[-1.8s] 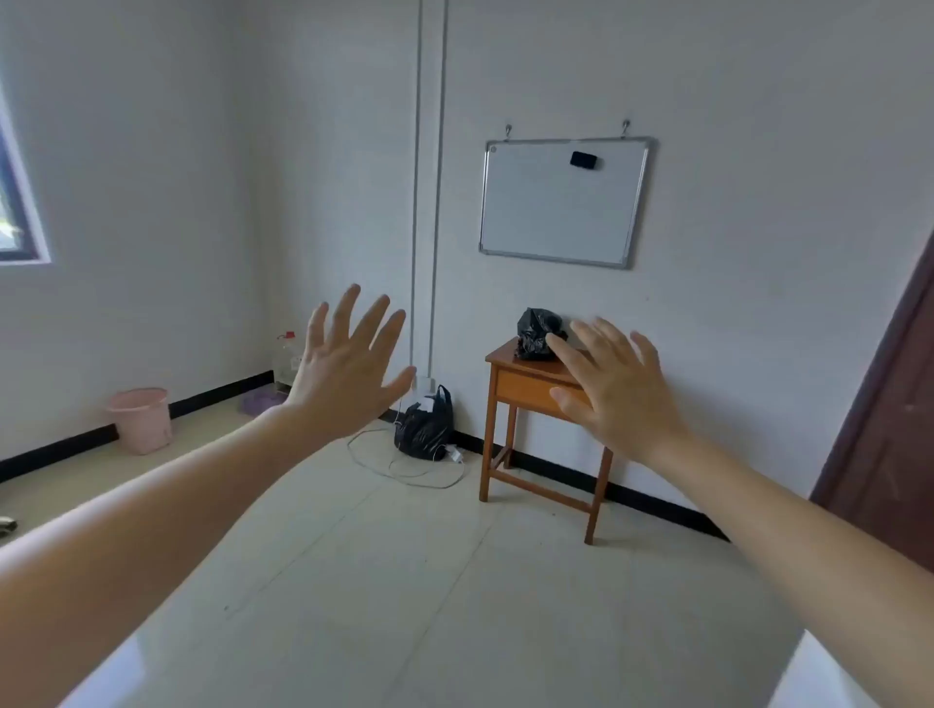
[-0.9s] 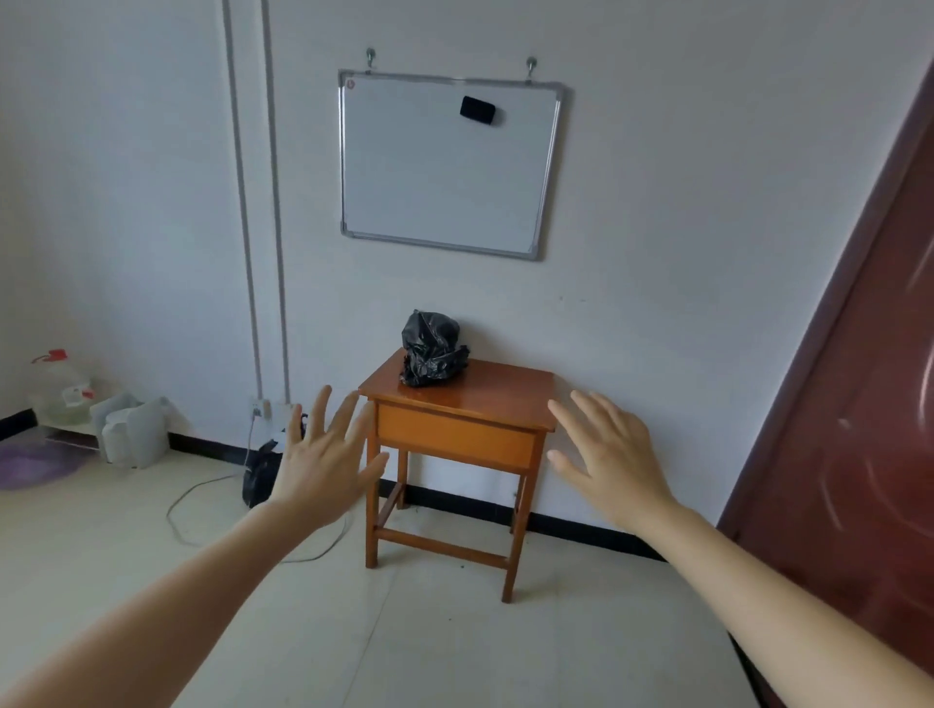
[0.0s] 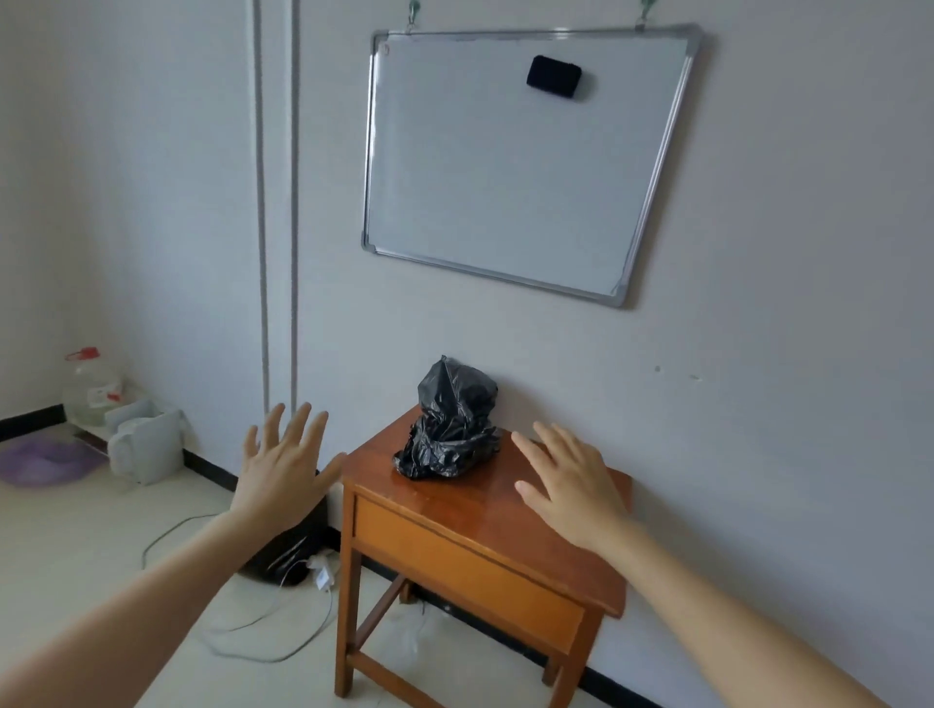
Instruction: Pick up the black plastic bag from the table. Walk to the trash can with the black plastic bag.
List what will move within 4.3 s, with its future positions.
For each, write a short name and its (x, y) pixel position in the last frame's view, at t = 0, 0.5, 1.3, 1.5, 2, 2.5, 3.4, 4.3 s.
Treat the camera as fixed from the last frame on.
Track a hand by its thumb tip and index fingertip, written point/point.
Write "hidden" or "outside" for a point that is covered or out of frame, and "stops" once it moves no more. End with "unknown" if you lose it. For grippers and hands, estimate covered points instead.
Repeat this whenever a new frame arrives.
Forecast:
black plastic bag: (450, 420) (450, 420) (450, 420) (447, 422) (438, 440) (456, 415) (139, 600) outside
left hand: (342, 453)/(321, 408) (432, 418)/(416, 395) (445, 464)/(424, 453) (444, 472)/(425, 452) (373, 472)/(368, 455) (441, 445)/(413, 399) outside outside
right hand: (517, 475)/(516, 426) (520, 432)/(521, 404) (491, 472)/(470, 456) (476, 442)/(452, 417) (480, 428)/(468, 427) (482, 398)/(479, 395) (191, 474)/(187, 471) outside

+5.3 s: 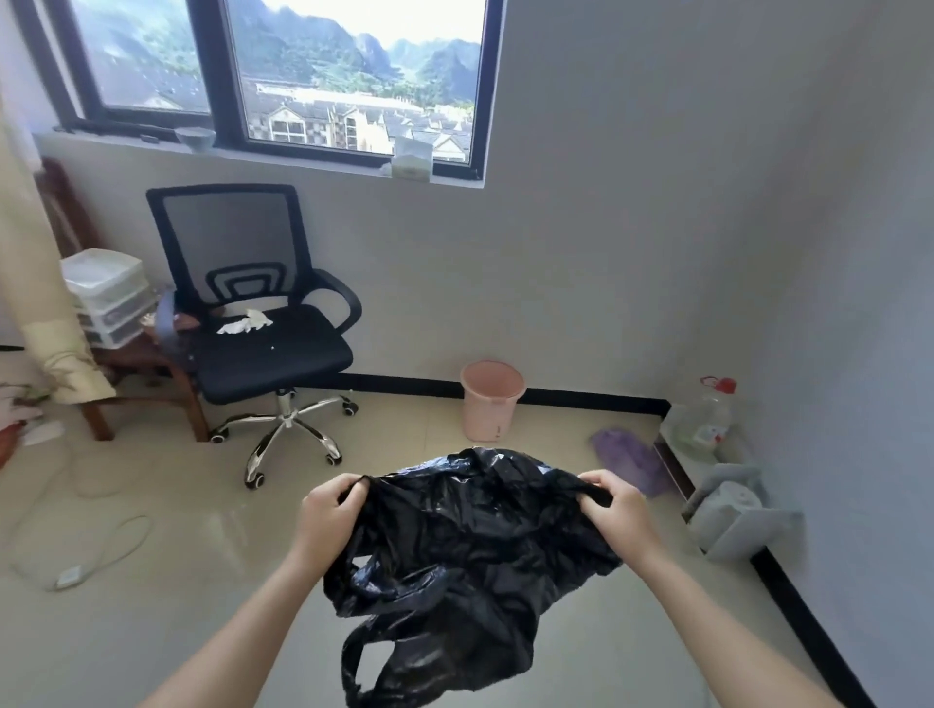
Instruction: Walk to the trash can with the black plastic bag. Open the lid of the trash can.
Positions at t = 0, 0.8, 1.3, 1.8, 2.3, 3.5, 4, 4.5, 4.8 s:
black plastic bag: (464, 555) (486, 348) (535, 337) (515, 342) (494, 418) stops
pink trash can ring lid: (493, 381) (493, 381) (493, 381) (493, 381) (493, 381) (492, 381) (490, 354) (490, 333) (490, 331)
left hand: (363, 485)/(376, 492) (427, 336)/(435, 343) (484, 329)/(491, 333) (475, 343)/(483, 343) (463, 415)/(463, 414) (481, 416)/(470, 402) (481, 410)/(479, 392) stops
right hand: (577, 502)/(569, 490) (556, 351)/(554, 349) (587, 355)/(585, 355) (553, 372)/(551, 374) (522, 437)/(522, 440) (495, 393)/(492, 391) (499, 351)/(496, 345) (503, 319)/(501, 310) (498, 338)/(499, 320)

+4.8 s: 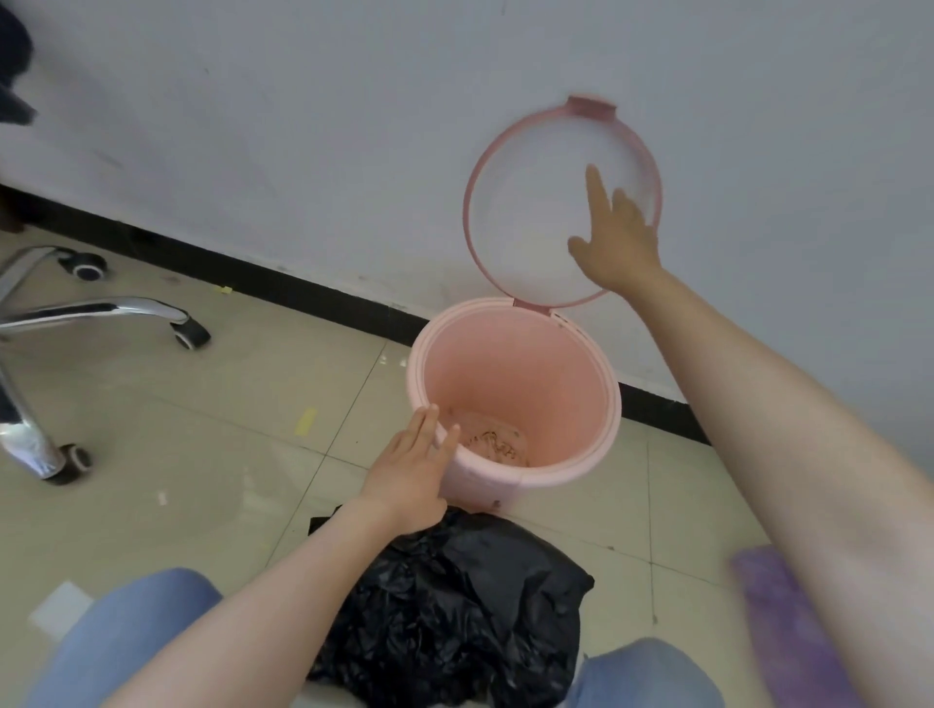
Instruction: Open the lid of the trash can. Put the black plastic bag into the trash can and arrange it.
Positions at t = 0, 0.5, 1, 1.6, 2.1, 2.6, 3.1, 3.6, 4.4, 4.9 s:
black plastic bag: (455, 606) (455, 606) (441, 602) (612, 643) (920, 693) (513, 518) (478, 465) (550, 442) (464, 440) (481, 440)
left hand: (436, 485)/(456, 414) (464, 544)/(432, 472) (423, 640)/(447, 564) (597, 667)/(627, 614) (891, 546)/(918, 462) (514, 402)/(516, 352) (477, 422)/(459, 347) (501, 327)/(491, 301) (409, 337)/(411, 322) (394, 317)/(382, 290)
right hand: (573, 239)/(595, 170) (578, 505)/(569, 490) (509, 650)/(511, 626) (761, 641)/(755, 617) outside (691, 374)/(649, 350) (554, 441)/(551, 389) (661, 379)/(686, 327) (529, 419)/(545, 394) (736, 360)/(738, 369)

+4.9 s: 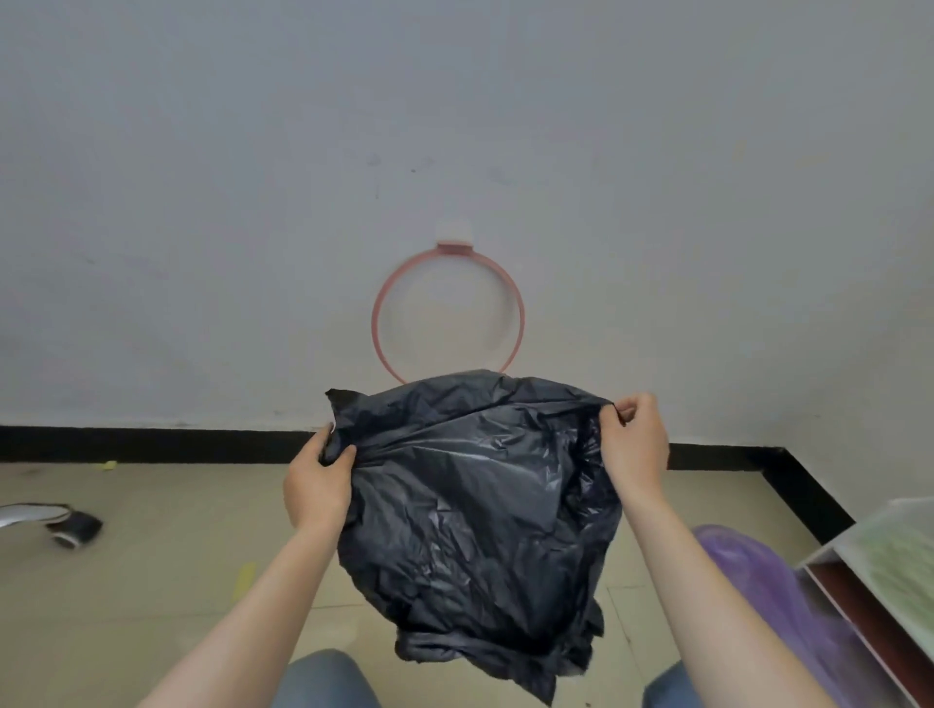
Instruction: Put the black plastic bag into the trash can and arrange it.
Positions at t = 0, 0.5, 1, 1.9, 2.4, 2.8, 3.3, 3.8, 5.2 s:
black plastic bag: (474, 518) (490, 544) (495, 530) (496, 489) (486, 525) (492, 508) (474, 501) (478, 504) (468, 478)
left hand: (347, 443)/(328, 422) (442, 509)/(419, 472) (425, 457)/(433, 458) (432, 486)/(388, 432) (432, 504)/(414, 518) (487, 577)/(480, 511) (425, 454)/(404, 425) (468, 579)/(447, 497) (407, 489)/(367, 435)
right hand: (608, 404)/(611, 409) (476, 519)/(478, 485) (493, 466)/(490, 449) (533, 411)/(524, 393) (487, 520)/(502, 525) (521, 526)/(502, 483) (499, 438)/(492, 423) (508, 551)/(492, 505) (523, 452)/(518, 420)

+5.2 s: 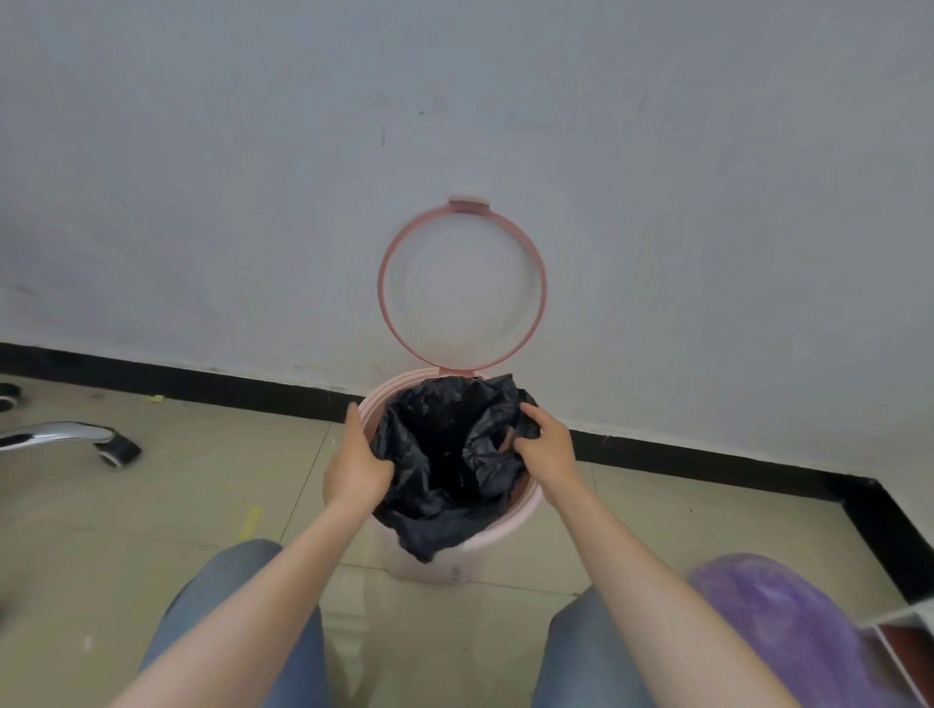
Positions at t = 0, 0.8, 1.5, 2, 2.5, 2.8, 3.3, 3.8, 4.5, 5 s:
black plastic bag: (450, 461) (442, 453) (447, 435) (449, 440) (437, 464) (443, 449) (435, 453) (440, 459) (443, 455) (435, 464)
left hand: (381, 462)/(349, 400) (378, 513)/(400, 512) (420, 497)/(423, 447) (391, 494)/(391, 487) (349, 561)/(332, 568) (420, 498)/(399, 500) (436, 528)/(386, 462) (431, 538)/(375, 470) (421, 489)/(367, 446) (393, 498)/(335, 460)
right hand: (516, 442)/(519, 406) (554, 504)/(523, 484) (558, 510)/(554, 479) (581, 483)/(556, 462) (592, 566)/(560, 544) (549, 544)/(566, 548) (504, 482)/(541, 439) (490, 503)/(524, 448) (519, 475)/(532, 450) (510, 484)/(527, 429)

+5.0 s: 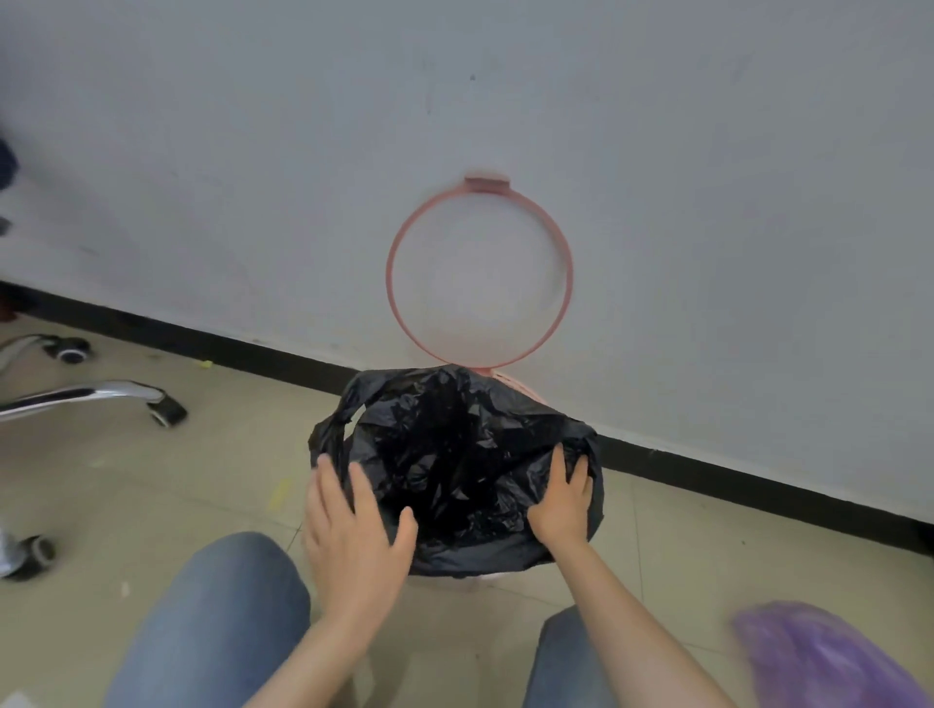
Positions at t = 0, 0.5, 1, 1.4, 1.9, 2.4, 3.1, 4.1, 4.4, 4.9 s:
black plastic bag: (457, 470) (457, 480) (431, 483) (445, 479) (445, 469) (442, 476) (437, 491) (443, 500) (438, 506) (448, 513)
left hand: (407, 505)/(350, 458) (396, 430)/(370, 401) (361, 410)/(342, 379) (405, 427)/(389, 380) (373, 386)/(357, 388) (392, 525)/(332, 452) (288, 660)/(353, 578) (384, 493)/(331, 432) (381, 497)/(326, 437) (385, 479)/(338, 434)
right hand: (538, 498)/(563, 440) (531, 509)/(548, 443) (528, 479)/(531, 453) (496, 430)/(509, 390) (506, 405)/(525, 384) (519, 484)/(540, 442) (528, 590)/(521, 592) (497, 533)/(489, 486) (458, 486)/(460, 461) (443, 486)/(426, 467)

